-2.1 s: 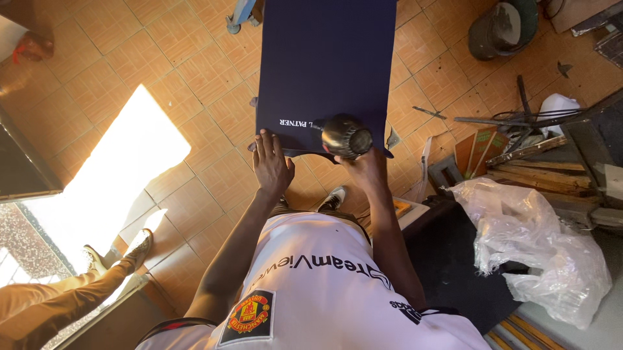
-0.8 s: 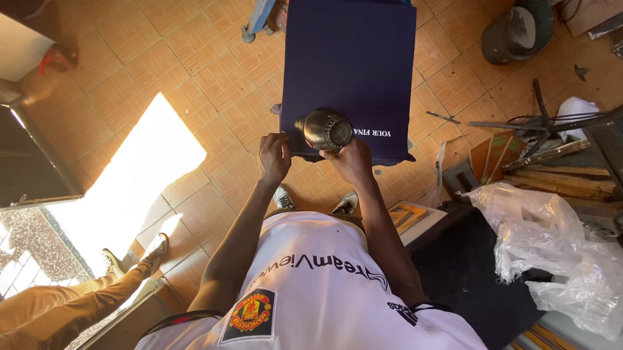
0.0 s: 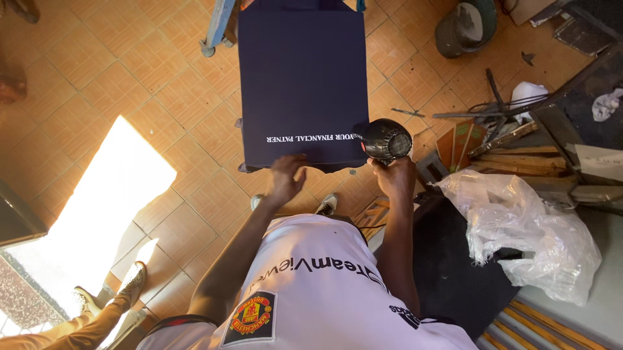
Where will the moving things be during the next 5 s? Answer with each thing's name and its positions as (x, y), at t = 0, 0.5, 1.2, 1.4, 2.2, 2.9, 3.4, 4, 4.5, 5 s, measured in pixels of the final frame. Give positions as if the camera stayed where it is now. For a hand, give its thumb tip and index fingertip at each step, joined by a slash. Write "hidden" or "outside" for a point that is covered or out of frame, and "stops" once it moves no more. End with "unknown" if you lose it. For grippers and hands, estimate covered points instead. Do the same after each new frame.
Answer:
black hair dryer: (385, 140) (334, 142) (315, 143) (351, 140) (290, 142) (366, 137) (338, 139) (326, 144) (388, 139) (378, 148)
navy printed shirt on a platen: (304, 86) (304, 86) (304, 86) (304, 86) (304, 86) (300, 85) (199, 66) outside outside hidden
navy printed shirt on a platen: hidden hidden hidden hidden hidden hidden hidden (467, 43) (359, 75) (317, 88)
left hand: (307, 167)/(310, 164) (258, 153)/(260, 157) (248, 157)/(245, 145) (269, 156)/(253, 141) (252, 160)/(244, 145) (277, 158)/(263, 140) (302, 157)/(302, 150) (281, 136)/(300, 141) (310, 161)/(303, 153) (264, 162)/(261, 149)
right hand: (369, 161)/(377, 168) (329, 161)/(339, 163) (312, 168)/(323, 164) (339, 162)/(355, 165) (295, 165)/(302, 161) (355, 160)/(366, 164) (327, 163)/(331, 161) (306, 170)/(311, 170) (363, 158)/(368, 158) (362, 167)/(370, 171)

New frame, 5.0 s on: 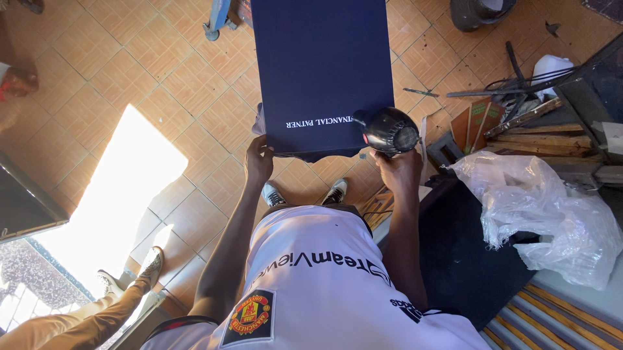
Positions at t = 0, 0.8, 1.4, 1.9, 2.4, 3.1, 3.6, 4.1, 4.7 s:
black hair dryer: (389, 130) (298, 133) (396, 119) (325, 121) (319, 127) (375, 124) (306, 129) (361, 120) (373, 128)
left hand: (272, 148)/(269, 135) (257, 148)/(251, 136) (261, 147)/(255, 133) (259, 146)/(253, 134) (257, 147)/(254, 134) (264, 147)/(259, 134) (258, 149)/(257, 133) (267, 152)/(260, 137) (268, 153)/(257, 137)
right hand: (372, 151)/(381, 155) (303, 150)/(313, 154) (380, 145)/(390, 146) (327, 146)/(334, 148) (317, 150)/(329, 149) (365, 151)/(374, 157) (308, 152)/(315, 145) (349, 145)/(358, 145) (363, 153)/(371, 153)

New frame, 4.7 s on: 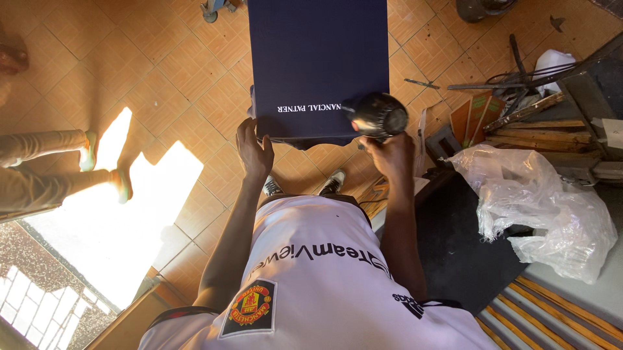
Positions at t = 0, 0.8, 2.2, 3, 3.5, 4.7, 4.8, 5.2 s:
black hair dryer: (377, 115) (343, 110) (306, 132) (368, 115) (408, 108) (324, 108) (311, 107) (302, 113)
navy printed shirt on a platen: (319, 56) (319, 56) outside hidden hidden hidden hidden hidden
navy printed shirt on a platen: hidden hidden outside (347, 47) (333, 51) (325, 54) stops
left hand: (267, 138)/(257, 121) (298, 131)/(270, 107) (298, 145)/(286, 103) (320, 148)/(316, 122) (309, 154)/(302, 130) (278, 144)/(271, 134) (274, 144)/(267, 133) (275, 144)/(272, 136)
right hand: (365, 140)/(374, 141) (335, 135)/(343, 133) (315, 153)/(313, 151) (351, 140)/(361, 126) (389, 131)/(397, 139) (325, 132)/(336, 134) (315, 130)/(327, 132) (311, 130)/(319, 136)

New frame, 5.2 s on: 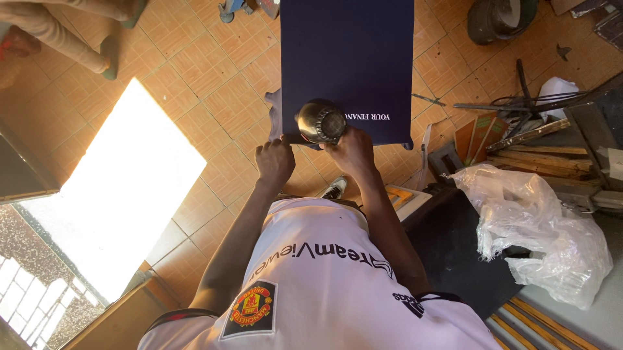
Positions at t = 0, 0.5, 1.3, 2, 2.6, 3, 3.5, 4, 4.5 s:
black hair dryer: (320, 122) (383, 118) (414, 122) (317, 111) (361, 120) (423, 121) (411, 122) (328, 118) (386, 122)
left hand: (288, 149)/(285, 140) (296, 149)/(283, 139) (285, 143)/(280, 127) (276, 142)/(272, 129) (299, 140)/(286, 115) (364, 147)/(348, 114) (322, 150)/(310, 127) (286, 149)/(277, 133) (316, 145)/(296, 117)
right hand: (327, 138)/(335, 145) (369, 141)/(380, 143) (394, 146)/(403, 147) (322, 130)/(331, 134) (354, 145)/(366, 147) (403, 144)/(413, 150) (400, 146)/(407, 149) (333, 139)/(342, 140) (374, 147)/(384, 146)

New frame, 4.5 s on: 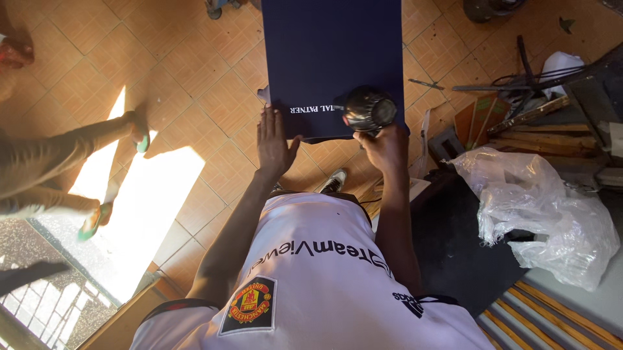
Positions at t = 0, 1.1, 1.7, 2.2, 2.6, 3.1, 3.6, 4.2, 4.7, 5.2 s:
black hair dryer: (368, 110) (291, 117) (343, 113) (376, 112) (344, 112) (341, 114) (357, 130) (395, 121) (430, 110) (392, 114)
navy printed shirt on a platen: (334, 57) (334, 57) (334, 57) (334, 57) (340, 55) (241, 51) (101, 3) outside hidden hidden
navy printed shirt on a platen: hidden hidden hidden hidden hidden hidden (533, 42) (422, 52) (334, 59) (324, 60)
left hand: (302, 138)/(278, 111) (308, 142)/(284, 88) (347, 143)/(348, 87) (380, 142)/(386, 84) (348, 140)/(343, 82) (340, 142)/(340, 86) (361, 156)/(380, 108) (322, 120)/(309, 100) (278, 128)/(269, 108) (265, 126)/(257, 108)
right hand: (357, 137)/(368, 135) (327, 123)/(343, 99) (344, 117)/(362, 92) (358, 137)/(385, 92) (344, 129)/(368, 96) (329, 164)/(328, 145) (335, 160)/(337, 148) (368, 145)/(368, 142) (404, 133)/(405, 137) (378, 143)/(383, 146)

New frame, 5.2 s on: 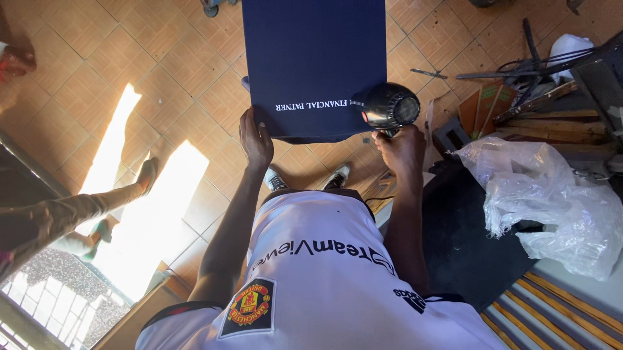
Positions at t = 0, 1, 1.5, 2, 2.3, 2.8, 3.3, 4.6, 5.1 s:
black hair dryer: (389, 107) (296, 108) (361, 102) (409, 99) (389, 101) (306, 102) (335, 105) (294, 106) (360, 103)
left hand: (262, 125)/(253, 107) (260, 123)/(258, 108) (261, 123)/(260, 108) (261, 123)/(260, 109) (263, 124)/(261, 109) (261, 132)/(259, 119) (272, 130)/(268, 116) (280, 138)/(264, 119) (283, 139)/(270, 122)
right hand: (376, 137)/(381, 141) (304, 131)/(315, 129) (353, 130)/(362, 133) (393, 128)/(396, 132) (375, 133)/(381, 134) (312, 126)/(322, 123) (333, 132)/(343, 133) (303, 129)/(312, 130) (352, 130)/(361, 132)

